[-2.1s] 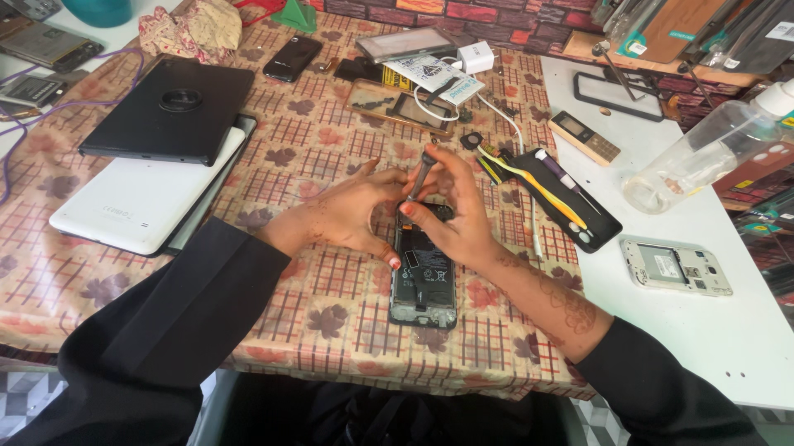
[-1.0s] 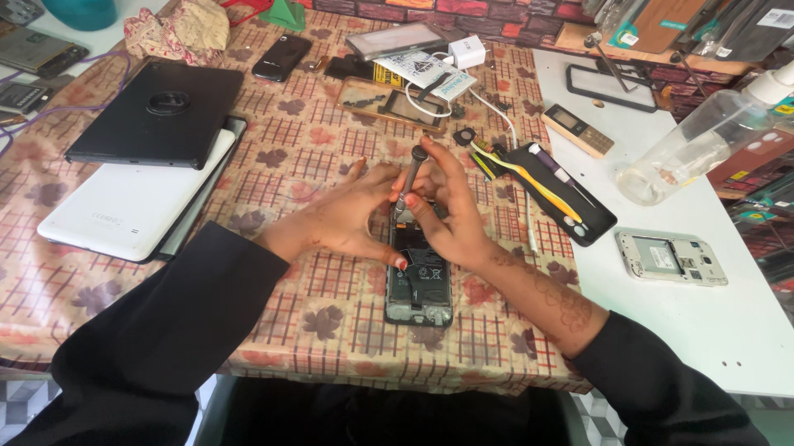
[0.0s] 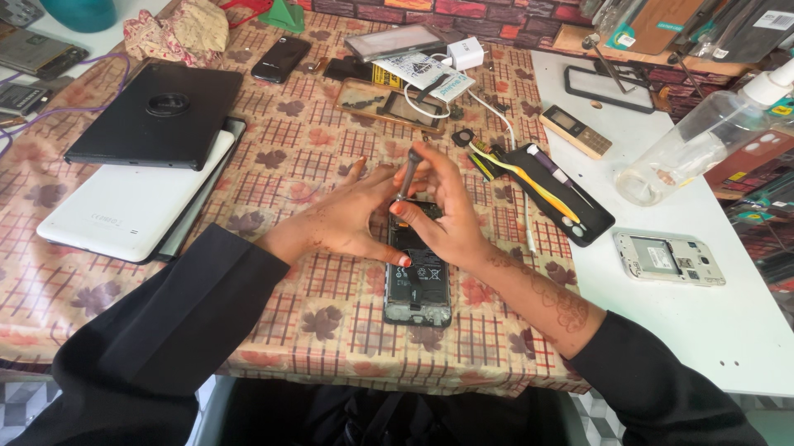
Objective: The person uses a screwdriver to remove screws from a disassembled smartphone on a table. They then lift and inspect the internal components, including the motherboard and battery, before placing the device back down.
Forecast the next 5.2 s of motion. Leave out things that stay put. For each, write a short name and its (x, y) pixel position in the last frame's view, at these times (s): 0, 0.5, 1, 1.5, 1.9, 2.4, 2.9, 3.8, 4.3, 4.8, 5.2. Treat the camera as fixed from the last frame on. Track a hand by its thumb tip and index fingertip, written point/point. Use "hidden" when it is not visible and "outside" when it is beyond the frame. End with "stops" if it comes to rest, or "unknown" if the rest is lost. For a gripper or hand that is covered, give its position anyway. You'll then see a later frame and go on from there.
left hand: (402, 267)/(415, 173) (405, 266)/(412, 173) (396, 261)/(416, 175) (381, 233)/(394, 213) (384, 233)/(398, 210) (385, 235)/(397, 210) (386, 235)/(398, 211) (384, 235)/(397, 211) (386, 235)/(386, 223) stops
right hand: (395, 212)/(419, 148) (403, 198)/(412, 146) (405, 199)/(416, 146) (408, 196)/(426, 142) (409, 197)/(428, 143) (408, 198)/(425, 145) (407, 198)/(422, 146) (406, 201)/(419, 152) (403, 202)/(419, 149) (403, 205)/(418, 151) (408, 199)/(421, 151)

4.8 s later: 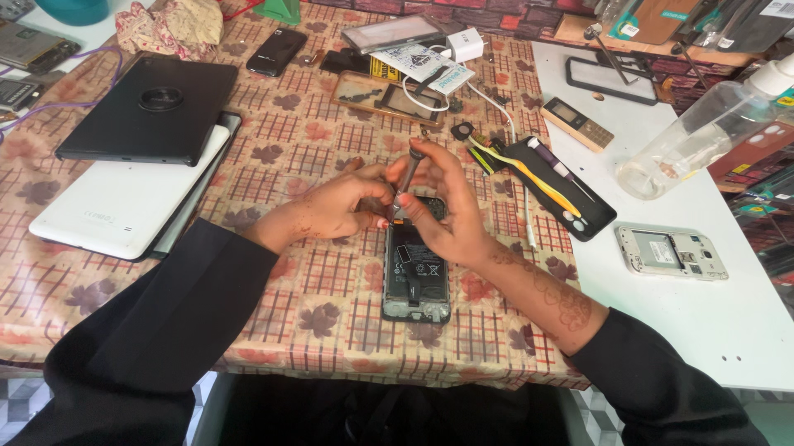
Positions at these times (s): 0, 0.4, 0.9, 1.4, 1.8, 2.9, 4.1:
small grey screwdriver: (406, 178) (408, 179) (412, 179) (474, 138) (502, 161) (468, 177) (458, 181)
left hand: (383, 230)/(383, 217) (382, 229)/(386, 216) (383, 228)/(384, 217) (332, 202)/(337, 189) (336, 206)/(340, 194) (344, 212)/(336, 196) (346, 209)/(340, 193)
right hand: (401, 200)/(417, 145) (406, 193)/(420, 145) (411, 194)/(426, 144) (472, 163)/(491, 98) (497, 182)/(517, 126) (466, 192)/(486, 144) (446, 203)/(472, 146)

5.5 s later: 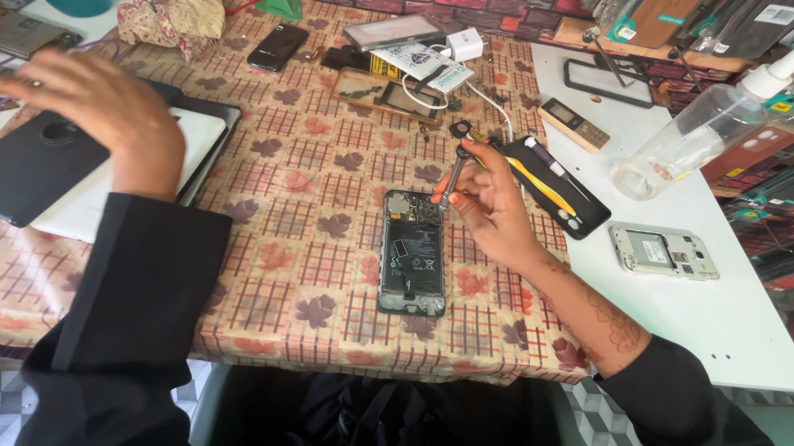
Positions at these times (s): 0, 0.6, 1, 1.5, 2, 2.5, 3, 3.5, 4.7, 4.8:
black tablet case with round ring: (52, 144) (67, 130) stops
left hand: (121, 84)/(69, 55) (429, 246)/(424, 209) (417, 257)/(425, 221) (417, 255)/(426, 225) (415, 260)/(426, 225) (405, 276)/(428, 208) (403, 272)/(424, 199) (405, 274)/(422, 210) stops
right hand: (449, 197)/(461, 143) (452, 196)/(480, 134) (453, 195)/(476, 136) (451, 201)/(475, 141) (448, 202)/(475, 140) (447, 198)/(473, 138) (447, 199)/(472, 139) (454, 194)/(486, 131) (442, 200)/(470, 136) (448, 197)/(482, 133)

